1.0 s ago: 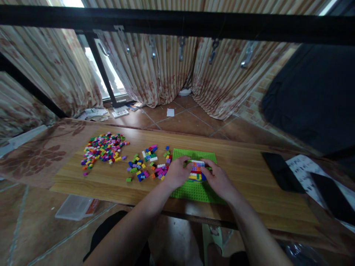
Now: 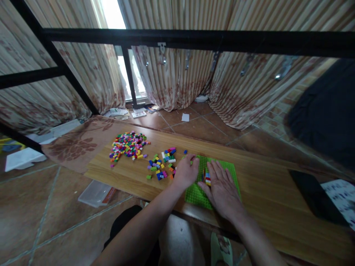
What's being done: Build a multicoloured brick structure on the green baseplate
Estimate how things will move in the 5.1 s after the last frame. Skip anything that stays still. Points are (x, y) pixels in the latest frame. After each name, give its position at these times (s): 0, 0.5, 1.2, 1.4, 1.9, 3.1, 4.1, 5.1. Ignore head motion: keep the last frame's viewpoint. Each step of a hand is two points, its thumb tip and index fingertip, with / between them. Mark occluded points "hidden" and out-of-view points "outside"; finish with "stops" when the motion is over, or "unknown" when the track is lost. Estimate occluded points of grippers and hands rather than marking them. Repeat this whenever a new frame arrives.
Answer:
left hand: (198, 158)/(199, 158) (203, 162)/(205, 162) (207, 165)/(210, 166) (206, 164)/(208, 163) (180, 155)/(183, 157) (165, 171)/(168, 168) (219, 180)/(219, 165) (205, 163)/(206, 160)
right hand: (201, 181)/(208, 163) (200, 184)/(206, 166) (199, 186)/(208, 166) (199, 186)/(210, 165) (199, 186)/(208, 167) (200, 184)/(209, 167) (213, 177)/(208, 167) (224, 171)/(217, 170)

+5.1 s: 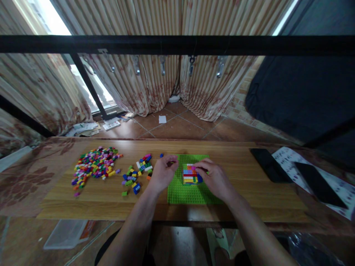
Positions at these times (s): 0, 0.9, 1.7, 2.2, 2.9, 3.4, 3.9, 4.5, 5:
magenta brick: (193, 168) (191, 169) (185, 165) (185, 164) (187, 165) stops
left hand: (178, 164)/(180, 160) (183, 167)/(186, 163) (180, 168)/(188, 165) (180, 167)/(187, 164) (184, 163)/(188, 168) (185, 163)/(188, 167) (184, 163)/(187, 167) (184, 164)/(186, 166) (180, 161)/(183, 167)
right hand: (197, 168)/(191, 168) (195, 168)/(189, 169) (187, 167)/(184, 166) (189, 164)/(184, 164) (190, 164)/(184, 165) (191, 163)/(187, 165) stops

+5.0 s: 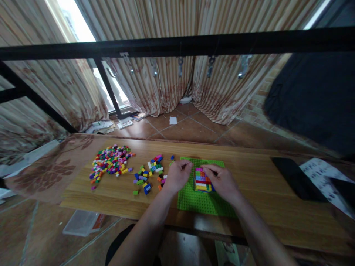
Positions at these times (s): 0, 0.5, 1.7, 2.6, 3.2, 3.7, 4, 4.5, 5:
left hand: (192, 164)/(194, 171) (156, 158)/(159, 154) (158, 155)/(160, 153) (196, 163)/(196, 161) (196, 168)/(202, 170) (199, 169)/(202, 170) (198, 168)/(202, 171) (198, 168)/(201, 170) (195, 165)/(199, 168)
right hand: (205, 168)/(199, 168) (208, 168)/(204, 167) (211, 165)/(206, 164) (210, 170)/(203, 169) (202, 171)/(201, 173) (202, 171)/(203, 172) (201, 170)/(201, 168) (201, 169)/(199, 169) (207, 164)/(202, 166)

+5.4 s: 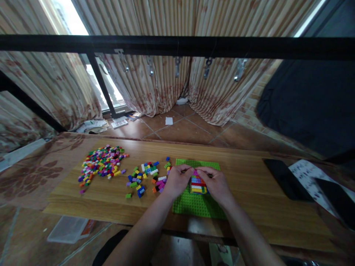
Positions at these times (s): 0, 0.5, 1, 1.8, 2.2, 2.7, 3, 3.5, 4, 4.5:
long white brick: (143, 168) (143, 168) (143, 168) (142, 168) (145, 168) (145, 169) (147, 166) (158, 164) (186, 167) (199, 168)
left hand: (194, 170)/(197, 175) (190, 169)/(195, 174) (135, 173)/(141, 162) (139, 171)/(144, 167) (141, 171)/(142, 169) (140, 171)/(142, 169) (143, 169)/(144, 167) (154, 166)/(156, 165) (180, 169)/(183, 169) (194, 170)/(197, 168)
right hand: (197, 170)/(194, 170) (196, 174)/(195, 169) (201, 197)/(200, 167) (200, 191)/(194, 169) (200, 191)/(194, 168) (200, 192)/(194, 168) (201, 191)/(194, 168) (200, 189)/(199, 164) (204, 171)/(202, 161) (204, 169)/(199, 170)

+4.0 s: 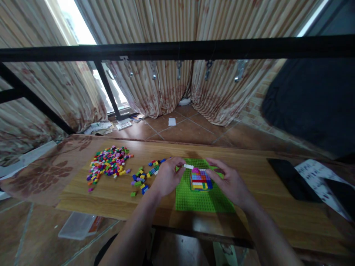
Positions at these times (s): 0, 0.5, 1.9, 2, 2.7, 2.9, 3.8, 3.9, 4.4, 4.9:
long white brick: (189, 166) (201, 167) (197, 174) (197, 175) (199, 171) (179, 188) (158, 195) stops
light blue brick: hidden hidden hidden hidden hidden hidden hidden hidden (176, 172) (192, 175)
left hand: (183, 169)/(186, 169) (197, 169)/(200, 168) (193, 171)/(195, 173) (194, 172)/(195, 173) (184, 165)/(187, 169) (160, 157)/(163, 156) (152, 175)/(153, 172) (151, 174)/(153, 173) (177, 176)/(179, 177) (193, 172)/(190, 182)
right hand: (207, 170)/(205, 160) (207, 168)/(201, 169) (201, 174)/(199, 174) (201, 174)/(199, 174) (204, 173)/(202, 174) (184, 188)/(183, 191) (166, 196)/(164, 199) (166, 196)/(164, 200) (178, 182)/(178, 174) (193, 178)/(189, 172)

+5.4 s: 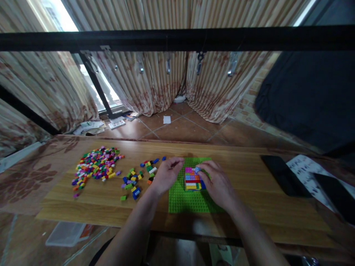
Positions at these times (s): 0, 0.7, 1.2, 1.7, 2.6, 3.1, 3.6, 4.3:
small purple brick: hidden hidden hidden hidden hidden (164, 175) (164, 170) (164, 163)
left hand: (184, 163)/(186, 163) (192, 167)/(191, 163) (194, 168)/(192, 164) (193, 163)/(195, 165) (186, 163)/(188, 160) (150, 167)/(154, 167) (170, 174)/(164, 170) (164, 166)/(167, 154)
right hand: (200, 171)/(195, 169) (195, 171)/(190, 169) (194, 172)/(189, 169) (204, 164)/(199, 162) (200, 170)/(196, 169) (199, 171)/(196, 169) (199, 170)/(196, 168) (201, 166)/(197, 161)

